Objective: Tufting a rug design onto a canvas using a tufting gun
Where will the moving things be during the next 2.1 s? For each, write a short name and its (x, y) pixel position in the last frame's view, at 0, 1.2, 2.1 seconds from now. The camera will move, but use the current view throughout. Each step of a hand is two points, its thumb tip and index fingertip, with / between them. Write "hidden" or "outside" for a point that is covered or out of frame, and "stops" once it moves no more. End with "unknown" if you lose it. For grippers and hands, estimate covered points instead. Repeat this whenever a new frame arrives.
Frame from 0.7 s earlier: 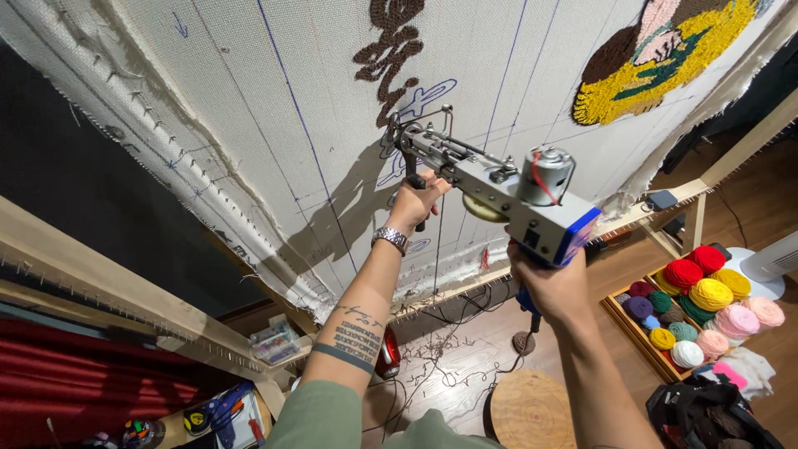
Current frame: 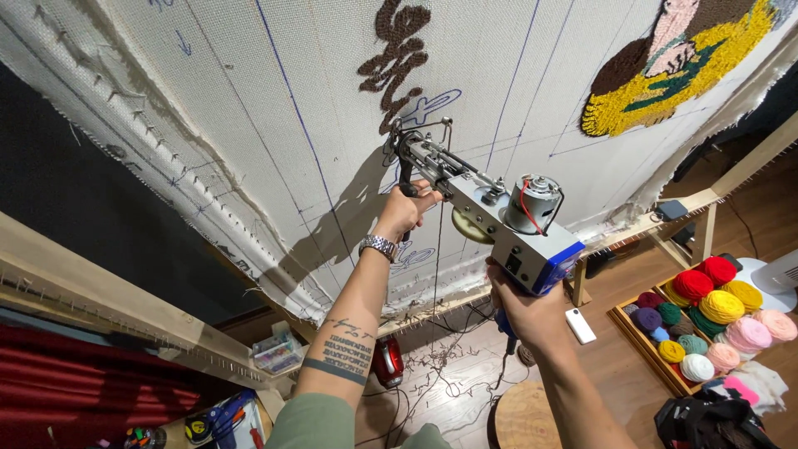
silver and blue tufting gun: (496, 220) (558, 244) (585, 254)
left hand: (435, 196)/(429, 185) (482, 219)/(474, 215) (399, 157)/(410, 162)
right hand: (492, 273)/(495, 270) (558, 300)/(557, 300) (575, 309)/(574, 288)

